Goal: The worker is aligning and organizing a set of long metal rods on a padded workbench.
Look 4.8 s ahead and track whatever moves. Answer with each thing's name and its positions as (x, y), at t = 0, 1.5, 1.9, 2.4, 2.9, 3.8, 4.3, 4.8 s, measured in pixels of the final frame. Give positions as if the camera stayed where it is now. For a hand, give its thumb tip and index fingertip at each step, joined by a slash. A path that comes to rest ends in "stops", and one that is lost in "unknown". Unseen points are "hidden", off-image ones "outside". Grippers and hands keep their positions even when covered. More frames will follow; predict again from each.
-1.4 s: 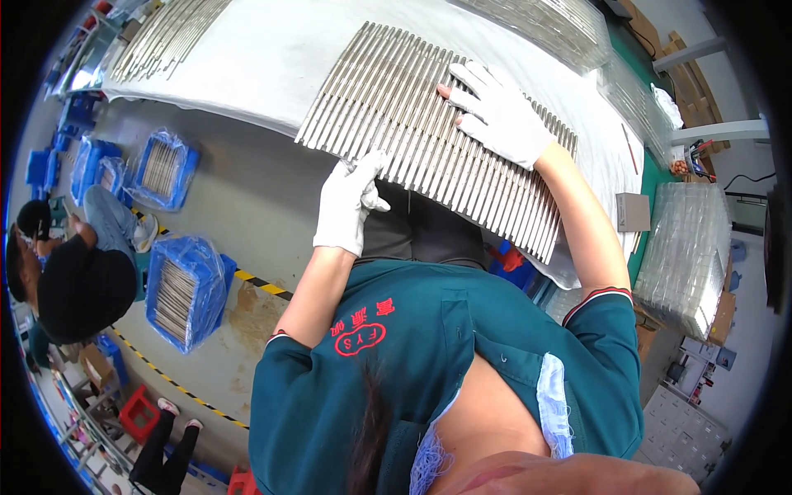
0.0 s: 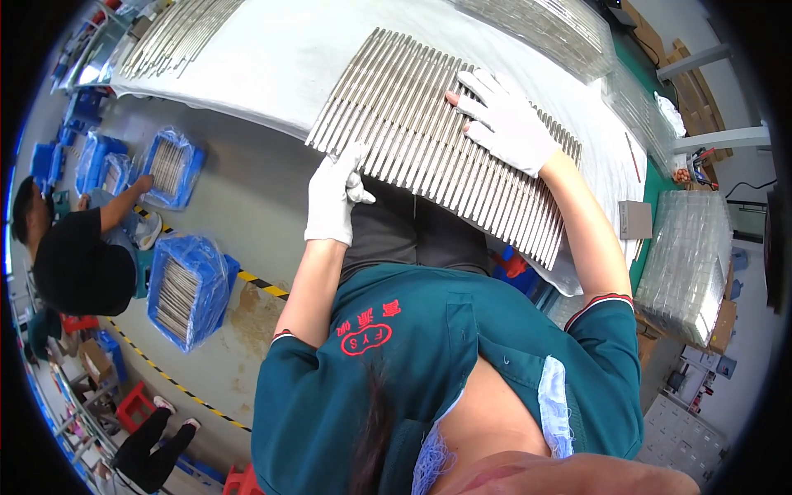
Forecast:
left hand: (353, 145)/(360, 148) (336, 135)/(340, 135) (331, 128)/(336, 130) (336, 138)/(341, 150) (329, 134)/(333, 148) (317, 136)/(329, 142) (309, 140)/(323, 148) (294, 145)/(327, 170)
right hand: (467, 125)/(452, 93) (469, 126)/(453, 93) (379, 92)/(361, 59) (356, 90)/(341, 63) (358, 91)/(343, 63) (361, 85)/(355, 71) (357, 87)/(348, 67) (562, 134)/(566, 99)

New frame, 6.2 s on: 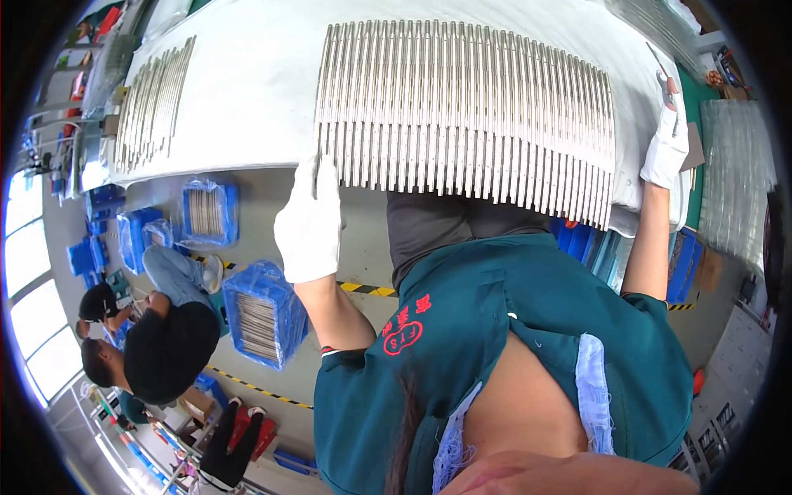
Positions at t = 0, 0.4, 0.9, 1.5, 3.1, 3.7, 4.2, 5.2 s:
left hand: (319, 195)/(321, 156) (379, 207)/(397, 168) (527, 221)/(547, 193) (558, 233)/(593, 216) (269, 96)/(266, 78) (262, 101)/(259, 85) (260, 102)/(257, 88) unknown
right hand: (669, 104)/(667, 80) (663, 103)/(663, 80) (658, 105)/(660, 83) (644, 102)/(648, 91) (549, 186)/(528, 113) (529, 196)/(501, 133) (539, 202)/(511, 143) (543, 198)/(521, 147)

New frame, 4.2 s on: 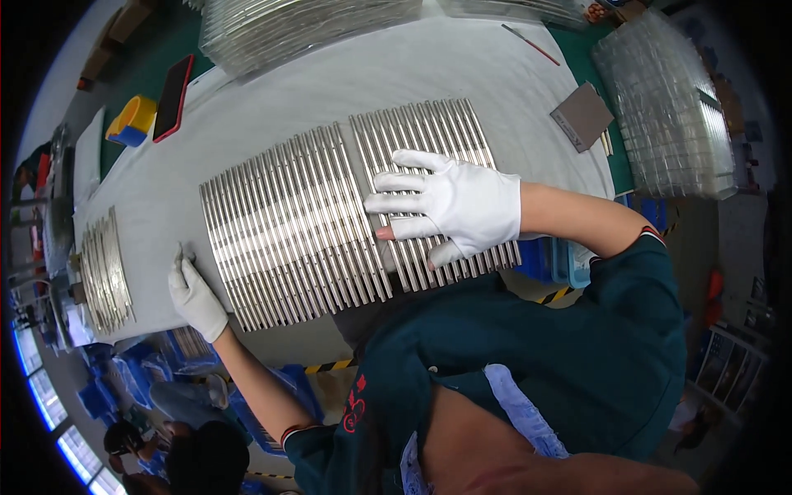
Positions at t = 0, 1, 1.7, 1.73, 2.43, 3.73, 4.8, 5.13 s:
bunch of steel rods: (433, 193) (437, 189) (440, 189) (441, 190) (441, 190) (443, 191) (475, 174) (475, 174)
bunch of steel rods: (316, 218) (316, 218) (316, 218) (316, 218) (316, 218) (316, 218) (328, 219) (334, 216)
right hand: (437, 267)/(385, 230) (438, 262)/(396, 228) (414, 208)/(369, 166) (414, 206)/(371, 167) (410, 197)/(371, 169) (403, 200)/(362, 166) (341, 284)/(285, 240) (346, 274)/(296, 239)

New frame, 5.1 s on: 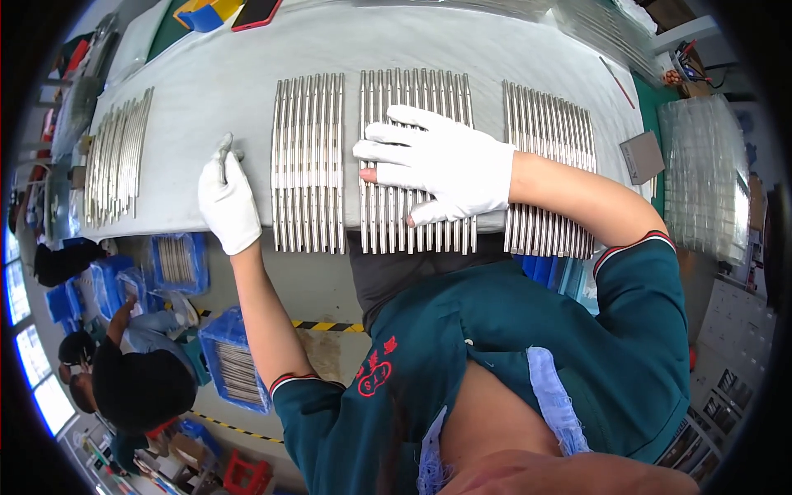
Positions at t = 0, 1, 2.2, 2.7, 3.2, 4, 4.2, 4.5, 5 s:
bunch of steel rods: (418, 158) (417, 161) (430, 161) (432, 161) (425, 161) (427, 161) (438, 155) (448, 152) (441, 146)
left hand: (228, 157)/(227, 139) (227, 154)/(226, 136) (224, 152)/(220, 134) (225, 152)/(222, 133) (225, 151)/(223, 132) (223, 149)/(221, 137) (218, 151)/(216, 136) (217, 145)/(214, 131) (215, 144)/(213, 129)
right hand: (410, 221)/(369, 168) (394, 199)/(348, 141) (405, 152)/(367, 116) (410, 153)/(372, 117) (392, 156)/(355, 116) (397, 157)/(369, 128) (416, 159)/(387, 126) (382, 173)/(355, 133) (406, 167)/(380, 130)

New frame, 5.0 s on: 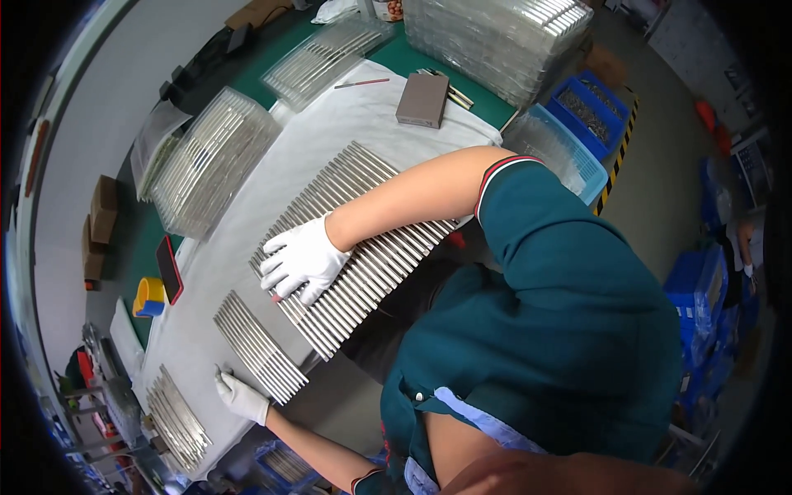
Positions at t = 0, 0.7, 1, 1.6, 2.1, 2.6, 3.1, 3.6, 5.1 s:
bunch of steel rods: (371, 208) (371, 208) (371, 208) (371, 208) (371, 208) (381, 197) (387, 191) stops
bunch of steel rods: (309, 275) (312, 268) (309, 278) (306, 286) (306, 285) (313, 278) (303, 302) (294, 299) (294, 299)
small bunch of steel rods: (256, 350) (256, 350) (256, 350) (256, 350) (256, 350) (256, 350) (256, 350) (268, 344) (273, 341)
right hand: (306, 305)/(278, 298) (314, 280)/(279, 269) (313, 288)/(280, 278) (322, 316)/(282, 311) (323, 306)/(289, 302) (346, 263)/(305, 243) (289, 303)/(263, 299) (247, 361)/(225, 356) (259, 351)/(236, 350)

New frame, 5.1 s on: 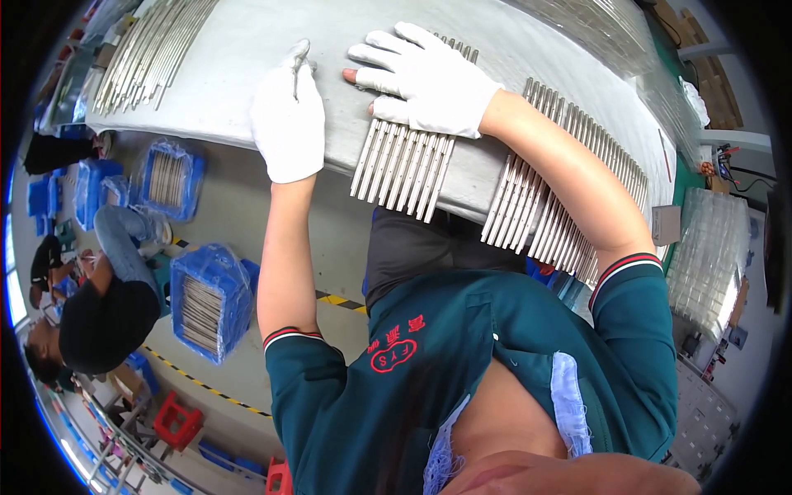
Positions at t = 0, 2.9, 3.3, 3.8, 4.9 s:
bunch of steel rods: (535, 171) (535, 171) (535, 171) (556, 180) (536, 163)
small bunch of steel rods: (415, 126) (421, 124) (425, 125) (463, 134) (444, 114)
left hand: (303, 68)/(303, 48) (292, 72)/(290, 50) (293, 70)/(291, 49) (290, 63)/(290, 43) (412, 79)/(411, 67)
right hand: (375, 106)/(352, 68) (363, 179)/(332, 126) (371, 178)/(339, 129) (464, 201)/(440, 149) (593, 223)/(602, 182)

